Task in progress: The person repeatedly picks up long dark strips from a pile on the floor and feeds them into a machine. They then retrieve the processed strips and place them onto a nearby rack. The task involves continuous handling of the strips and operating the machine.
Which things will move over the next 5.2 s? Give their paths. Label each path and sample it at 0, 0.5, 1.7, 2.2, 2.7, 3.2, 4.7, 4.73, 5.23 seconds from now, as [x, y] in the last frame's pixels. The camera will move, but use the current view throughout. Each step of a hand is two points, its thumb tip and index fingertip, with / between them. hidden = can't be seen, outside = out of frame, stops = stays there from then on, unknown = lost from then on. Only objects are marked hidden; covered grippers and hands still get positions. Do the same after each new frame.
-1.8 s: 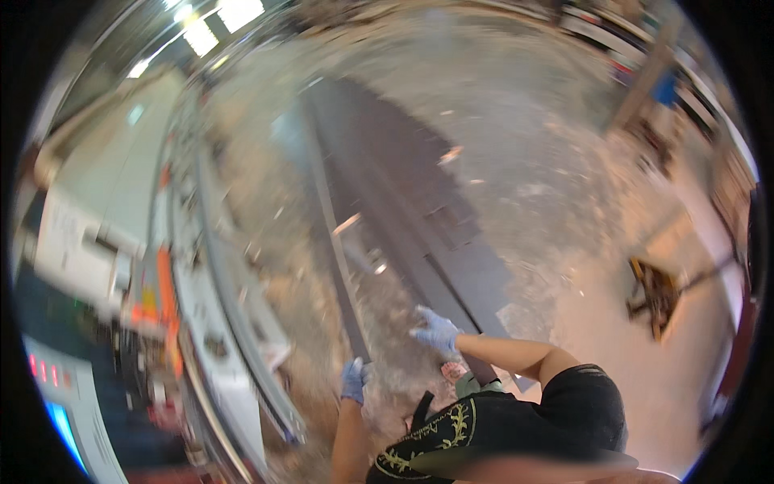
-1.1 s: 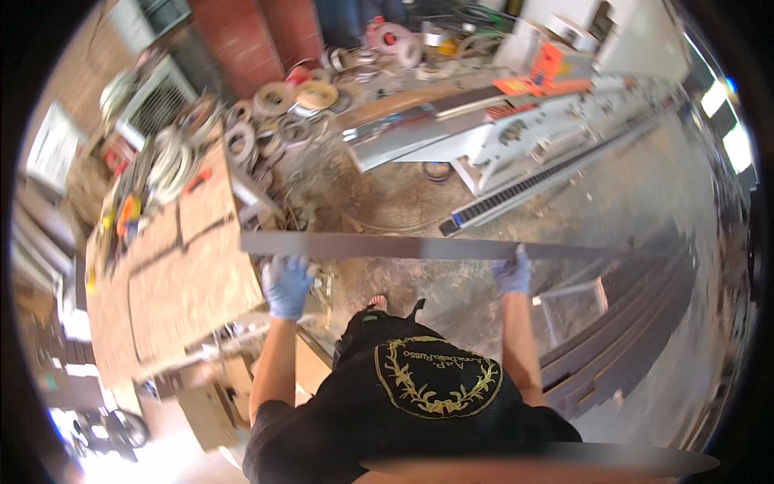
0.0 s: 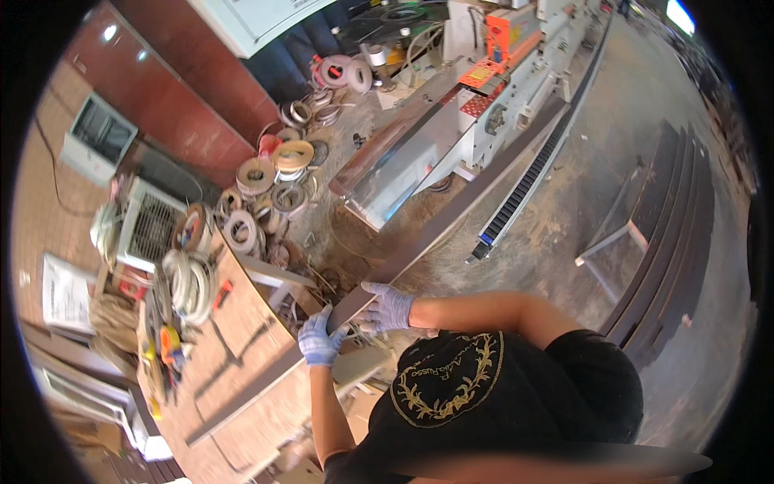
long narrow dark strip: [393, 266] [339, 232] [352, 206] [355, 202] [357, 199] [358, 198] [359, 195] stops
left hand: [349, 329]/[328, 307] [294, 310]/[279, 296] [315, 265]/[298, 251] [316, 264]/[299, 250] [317, 263]/[302, 248] [319, 261]/[304, 246] [323, 255]/[307, 241] stops
right hand: [366, 281]/[357, 296] [387, 251]/[386, 248] [377, 199]/[390, 165] unknown

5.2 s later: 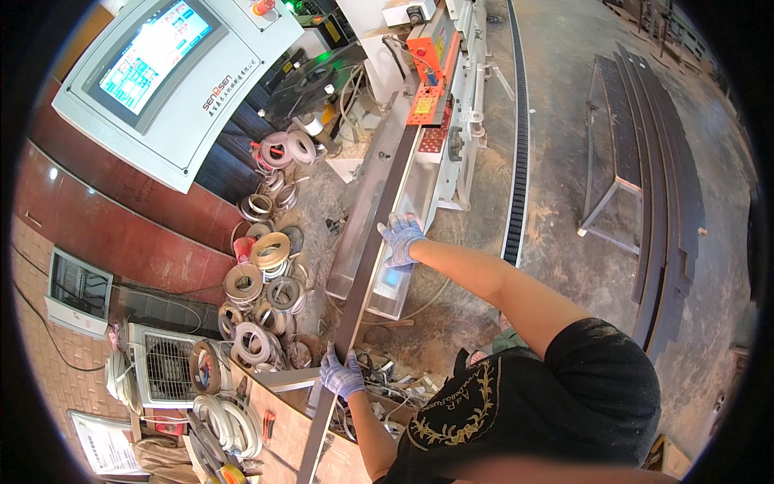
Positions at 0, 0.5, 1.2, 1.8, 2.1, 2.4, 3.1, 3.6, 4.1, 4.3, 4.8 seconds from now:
long narrow dark strip: [362, 281] [368, 265] [386, 188] stops
long narrow dark strip: [646, 194] [646, 194] [646, 194] [649, 199] [631, 193] [632, 194] [615, 239] [519, 340] [461, 416] [475, 383] [398, 373]
left hand: [352, 351]/[330, 344] [359, 334]/[335, 326] [461, 351]/[457, 336] [494, 364]/[486, 350] [496, 365]/[486, 353] [504, 357]/[495, 343] [522, 371]/[518, 358] [430, 425]/[431, 403] outside/[378, 466] [401, 452]/[405, 436] [346, 474]/[335, 481]

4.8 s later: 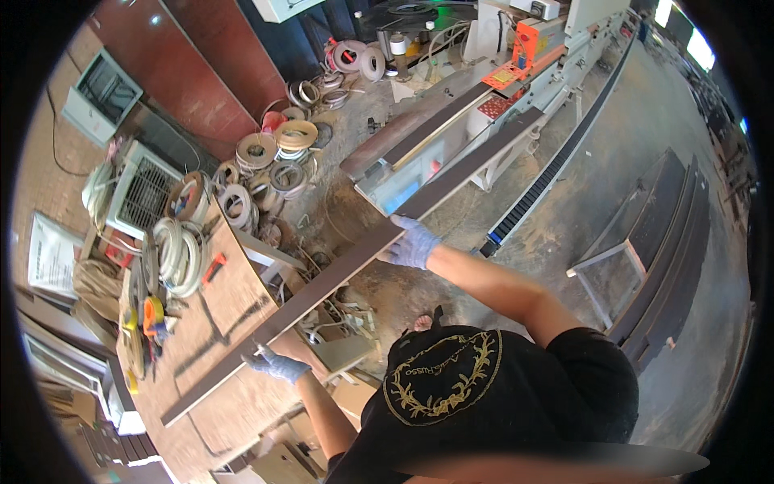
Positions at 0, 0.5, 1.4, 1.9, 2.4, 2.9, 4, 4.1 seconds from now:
long narrow dark strip: [369, 248] [334, 232] [337, 223] [337, 212] [345, 200] [349, 195] [359, 188] [359, 187]
left hand: [258, 346]/[245, 349] [285, 305]/[266, 289] [282, 297]/[267, 282] [304, 261]/[289, 248] [317, 245]/[301, 232] [318, 244]/[302, 233] [324, 238]/[310, 226] [325, 238]/[310, 226]
right hand: [393, 214]/[384, 224] [398, 245]/[391, 245] [437, 246]/[432, 248] [385, 194]/[402, 173] [382, 189]/[399, 160] [385, 189]/[401, 160] unknown

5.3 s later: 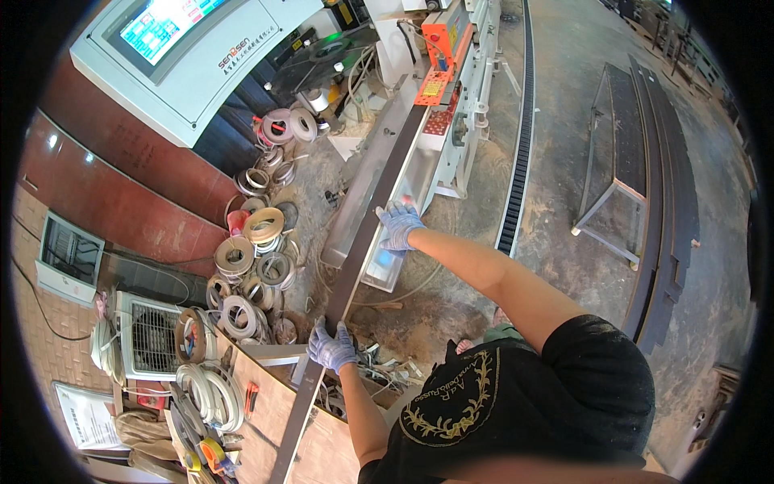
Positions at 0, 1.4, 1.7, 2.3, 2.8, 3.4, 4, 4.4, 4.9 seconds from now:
long narrow dark strip: [353, 264] [356, 260] [357, 258] [363, 246] [385, 185] stops
wider dark strip with white label: hidden hidden hidden hidden hidden [659, 245] [648, 247] [669, 245] [604, 224]
left hand: [341, 324]/[322, 319] [345, 318]/[325, 313] [345, 316]/[326, 311] [351, 302]/[330, 298] [436, 314]/[416, 296] [475, 336]/[470, 320] [504, 337]/[501, 322] [553, 325]/[552, 310] [505, 347]/[507, 340]

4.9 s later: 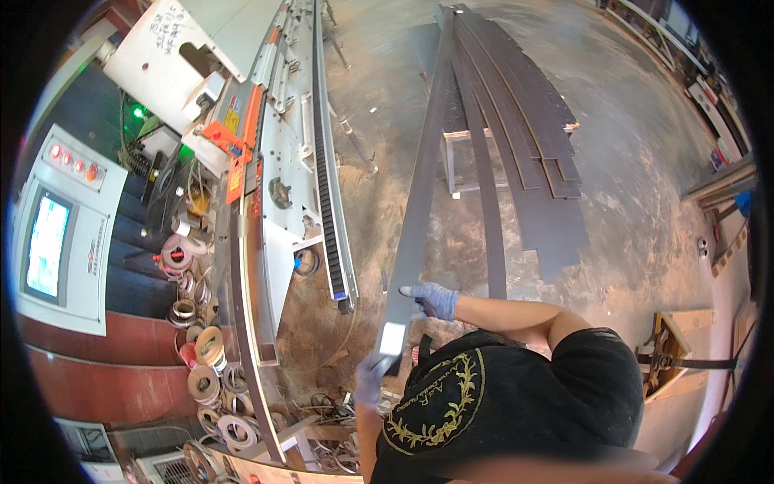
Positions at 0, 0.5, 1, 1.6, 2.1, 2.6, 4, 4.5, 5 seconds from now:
wider dark strip with white label: [420, 200] [353, 315] [374, 432] [337, 388] [292, 396] [281, 387] [258, 366] [257, 368] [257, 360]
left hand: [387, 361]/[391, 352] [331, 451]/[325, 439] outside outside [301, 483]/outside [307, 438]/[284, 439] [281, 411]/[261, 412] stops
right hand: [402, 281]/[399, 285] [349, 308]/[344, 319] [436, 181]/[425, 194] [316, 269]/[315, 277] [295, 393]/[300, 399] [345, 316]/[345, 318] [308, 335]/[303, 320] [265, 348]/[254, 316] unknown

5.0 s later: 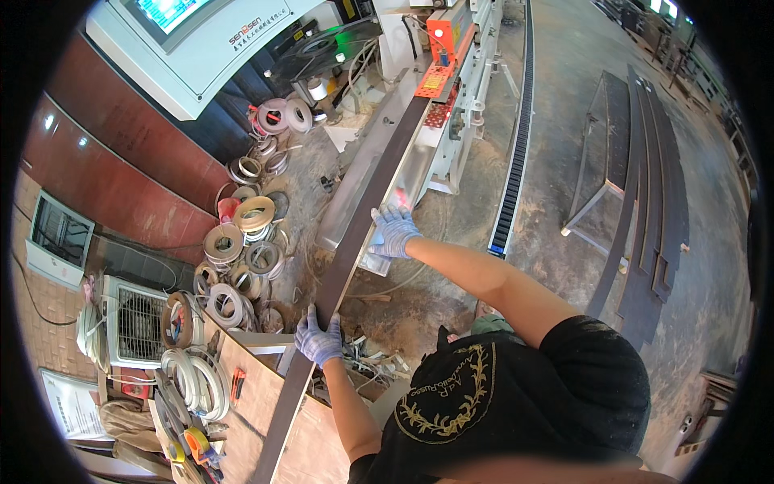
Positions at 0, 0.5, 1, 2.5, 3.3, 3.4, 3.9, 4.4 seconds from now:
wider dark strip with white label: [346, 258] [346, 257] [347, 252] [355, 237] [356, 233] [357, 232] [358, 229] [364, 214]
left hand: [337, 317]/[311, 307] [338, 315]/[312, 305] [340, 310]/[314, 299] [343, 301]/[317, 291] [344, 298]/[319, 288] [344, 297]/[319, 288] [346, 294]/[320, 284] [370, 254]/[345, 242]

